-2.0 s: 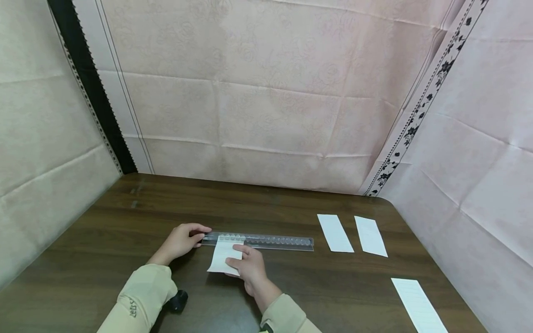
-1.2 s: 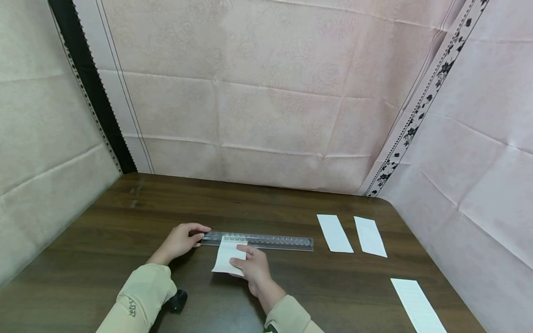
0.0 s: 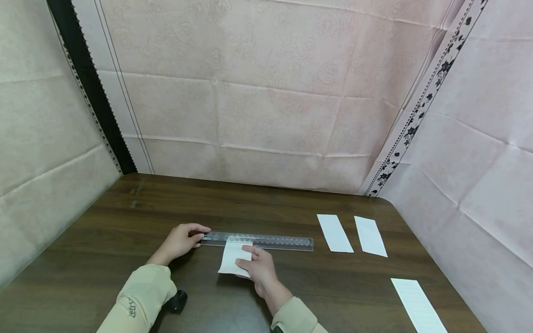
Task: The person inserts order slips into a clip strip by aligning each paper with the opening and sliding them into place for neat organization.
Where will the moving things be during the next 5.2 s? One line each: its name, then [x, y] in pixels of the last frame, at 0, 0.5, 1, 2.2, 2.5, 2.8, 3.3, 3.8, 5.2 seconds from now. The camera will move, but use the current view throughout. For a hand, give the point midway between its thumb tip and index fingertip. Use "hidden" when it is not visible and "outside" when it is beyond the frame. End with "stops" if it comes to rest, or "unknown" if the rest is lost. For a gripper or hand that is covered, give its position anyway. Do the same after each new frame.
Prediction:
white paper order slip: [236, 258] [240, 258] [242, 258] [246, 258] [248, 258] [249, 259] [251, 259] [253, 259] [261, 260]
right hand: [237, 255] [239, 255] [242, 256] [246, 256] stops

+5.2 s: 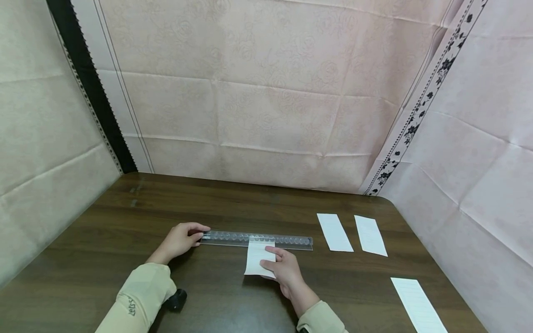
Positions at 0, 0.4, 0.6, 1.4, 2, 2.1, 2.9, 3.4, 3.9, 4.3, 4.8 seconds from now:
white paper order slip: [261, 259] [262, 259] [263, 259] [266, 259] [269, 260] [271, 259] [273, 260] [274, 260] [278, 260] stops
right hand: [260, 256] [262, 256] [263, 257] [265, 257] [269, 257] [270, 257] [273, 257] [274, 257] [277, 257] stops

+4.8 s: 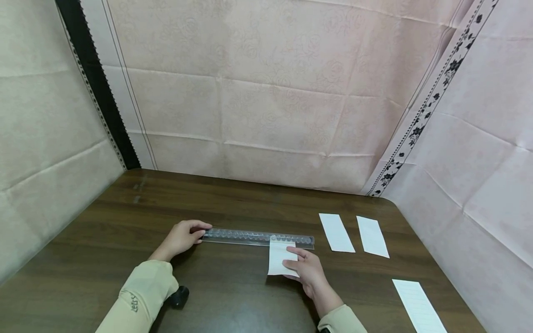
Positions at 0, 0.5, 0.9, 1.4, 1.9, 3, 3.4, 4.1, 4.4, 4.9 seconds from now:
white paper order slip: [283, 259] [285, 259] [286, 259] [289, 259] [292, 259] [299, 259] [301, 259] [302, 259] [302, 260] [303, 264]
right hand: [282, 256] [284, 256] [286, 256] [289, 256] [291, 256] [298, 256] [300, 257] [301, 257] [301, 256] [314, 253]

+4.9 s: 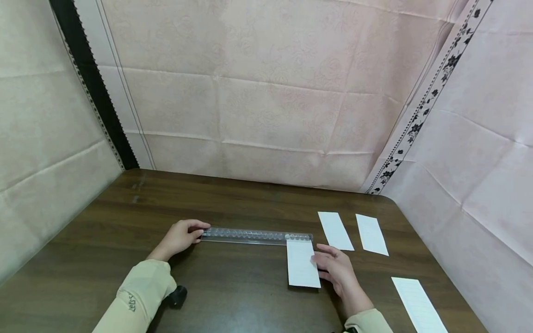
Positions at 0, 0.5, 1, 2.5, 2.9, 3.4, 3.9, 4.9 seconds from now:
right hand: [312, 252] [324, 251] [335, 248] [333, 238] [332, 240] [334, 243] [339, 242] [338, 240]

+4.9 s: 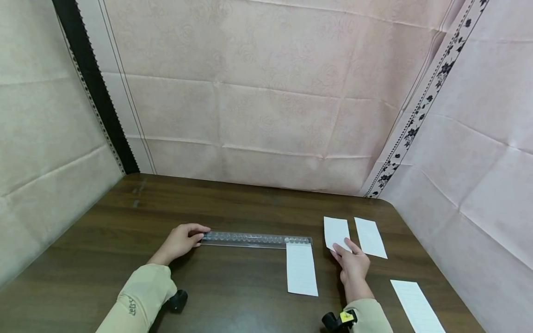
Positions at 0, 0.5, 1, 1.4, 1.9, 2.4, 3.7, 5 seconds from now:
white paper order slip: [337, 235] [332, 235] [328, 233] [324, 232] [318, 232] [311, 234] [298, 233] [282, 235]
right hand: [337, 242] [332, 241] [327, 240] [323, 239] [318, 239] [311, 240] [298, 239] [282, 244]

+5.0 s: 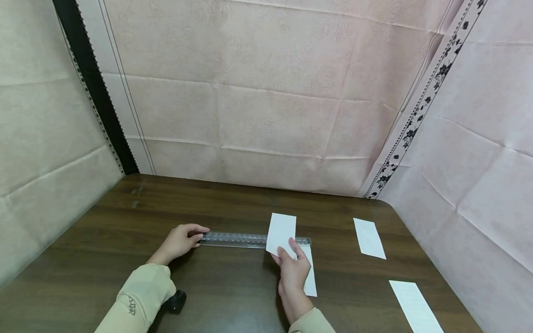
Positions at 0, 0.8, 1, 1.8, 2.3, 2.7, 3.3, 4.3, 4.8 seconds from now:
white paper order slip: [281, 235] [271, 237] [268, 239] [260, 242] [255, 244] [247, 247] [241, 249] [229, 255] [225, 258]
right hand: [281, 244] [270, 248] [267, 249] [259, 252] [253, 254] [247, 257] [241, 259] [229, 265] [225, 267]

